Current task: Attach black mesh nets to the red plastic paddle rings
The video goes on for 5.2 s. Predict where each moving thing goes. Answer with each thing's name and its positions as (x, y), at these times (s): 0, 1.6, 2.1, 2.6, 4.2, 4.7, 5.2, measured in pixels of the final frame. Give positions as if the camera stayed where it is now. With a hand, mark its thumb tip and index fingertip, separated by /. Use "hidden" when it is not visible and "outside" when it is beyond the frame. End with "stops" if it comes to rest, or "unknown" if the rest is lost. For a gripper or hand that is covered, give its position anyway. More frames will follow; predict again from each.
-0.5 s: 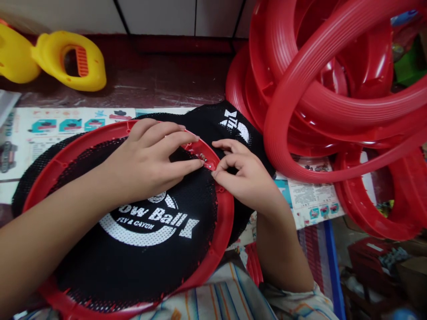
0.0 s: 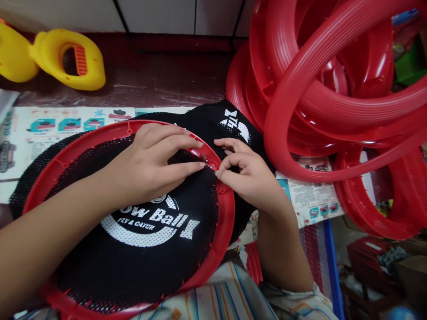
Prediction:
red paddle ring with black mesh net: (130, 220) (147, 215) (92, 250) hidden hidden hidden hidden
ribbed red cover ring: (360, 84) (380, 109) hidden hidden hidden hidden hidden
left hand: (185, 168)/(202, 166) (69, 266)/(73, 270) unknown
right hand: (218, 171)/(219, 179) (268, 154)/(282, 138) unknown

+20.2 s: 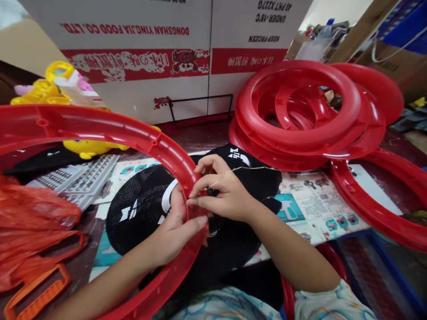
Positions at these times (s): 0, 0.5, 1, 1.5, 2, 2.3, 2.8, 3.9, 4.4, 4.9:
red ring half with inner pegs: (73, 227) (78, 234) (94, 233) (105, 232) (99, 219) (102, 215) (104, 207) (117, 236) (119, 240) (112, 244)
thin LED wire string: (230, 173) (225, 172) (224, 175) (228, 179) (221, 188) (222, 189) (230, 182) (230, 177) (229, 184) (233, 186)
left hand: (208, 215)/(195, 185) (206, 213)/(199, 188) (208, 219)/(206, 196) (209, 228)/(211, 206) (206, 218)/(208, 207) (209, 218)/(208, 204) (204, 212)/(205, 199) (211, 222)/(206, 197) (203, 207)/(202, 191) (209, 231)/(209, 200)
right hand: (188, 200)/(192, 198) (187, 203)/(192, 204) (190, 210)/(187, 207) (197, 205)/(196, 213) (198, 207)/(200, 213) (197, 210)/(200, 216) (202, 203)/(202, 215) (190, 199)/(193, 198) (187, 203)/(192, 201) (188, 205)/(191, 205)

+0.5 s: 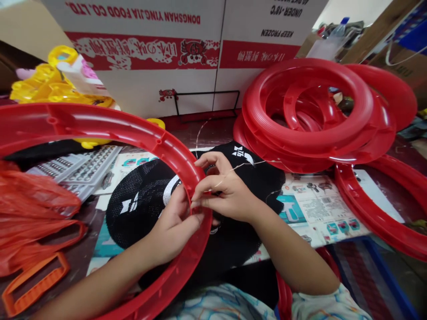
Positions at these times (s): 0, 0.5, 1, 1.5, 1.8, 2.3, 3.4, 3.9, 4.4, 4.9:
red ring half with inner pegs: (80, 227) (97, 227) (108, 225) (103, 212) (105, 208) (107, 200) (121, 230) (122, 235) (115, 238) (118, 241)
thin LED wire string: (230, 171) (229, 173) (233, 178) (226, 187) (226, 187) (234, 181) (235, 176) (234, 183) (238, 185) (236, 187)
left hand: (210, 211)/(203, 186) (211, 217)/(210, 194) (212, 227)/(214, 204) (210, 216)/(211, 205) (211, 216)/(211, 202) (206, 210)/(208, 197) (214, 220)/(209, 195) (207, 205)/(206, 188) (211, 229)/(212, 198) (215, 218)/(211, 198)
right hand: (191, 200)/(195, 201) (194, 207)/(191, 204) (201, 203)/(199, 210) (201, 204)/(203, 210) (200, 207)/(203, 213) (205, 201)/(205, 213) (194, 197)/(197, 195) (191, 200)/(196, 198) (192, 202)/(195, 202) (195, 197)/(198, 202)

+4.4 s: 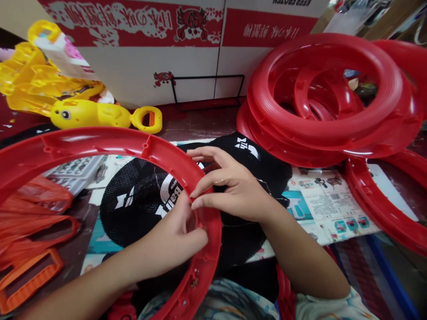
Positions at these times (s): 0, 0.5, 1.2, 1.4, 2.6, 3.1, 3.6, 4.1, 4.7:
red ring half with inner pegs: (97, 244) (100, 249) (107, 251) (103, 250) (97, 251) (109, 237) (105, 240) (111, 244) (112, 230)
thin LED wire string: (244, 181) (241, 183) (245, 185) (242, 187) (237, 210) (239, 206) (235, 204) (242, 202) (215, 210)
left hand: (212, 228)/(213, 194) (216, 217)/(213, 194) (220, 251)/(228, 211) (217, 223)/(216, 203) (211, 227)/(214, 203) (213, 226)/(213, 211) (208, 229)/(208, 218) (207, 225)/(210, 214) (207, 223)/(210, 211)
right hand: (191, 199)/(194, 200) (195, 194)/(197, 199) (194, 204)/(203, 204) (194, 202)/(201, 204) (194, 221)/(198, 223) (191, 206)/(198, 214) (194, 221)/(198, 223) (210, 217)/(221, 197) (207, 204)/(204, 211)

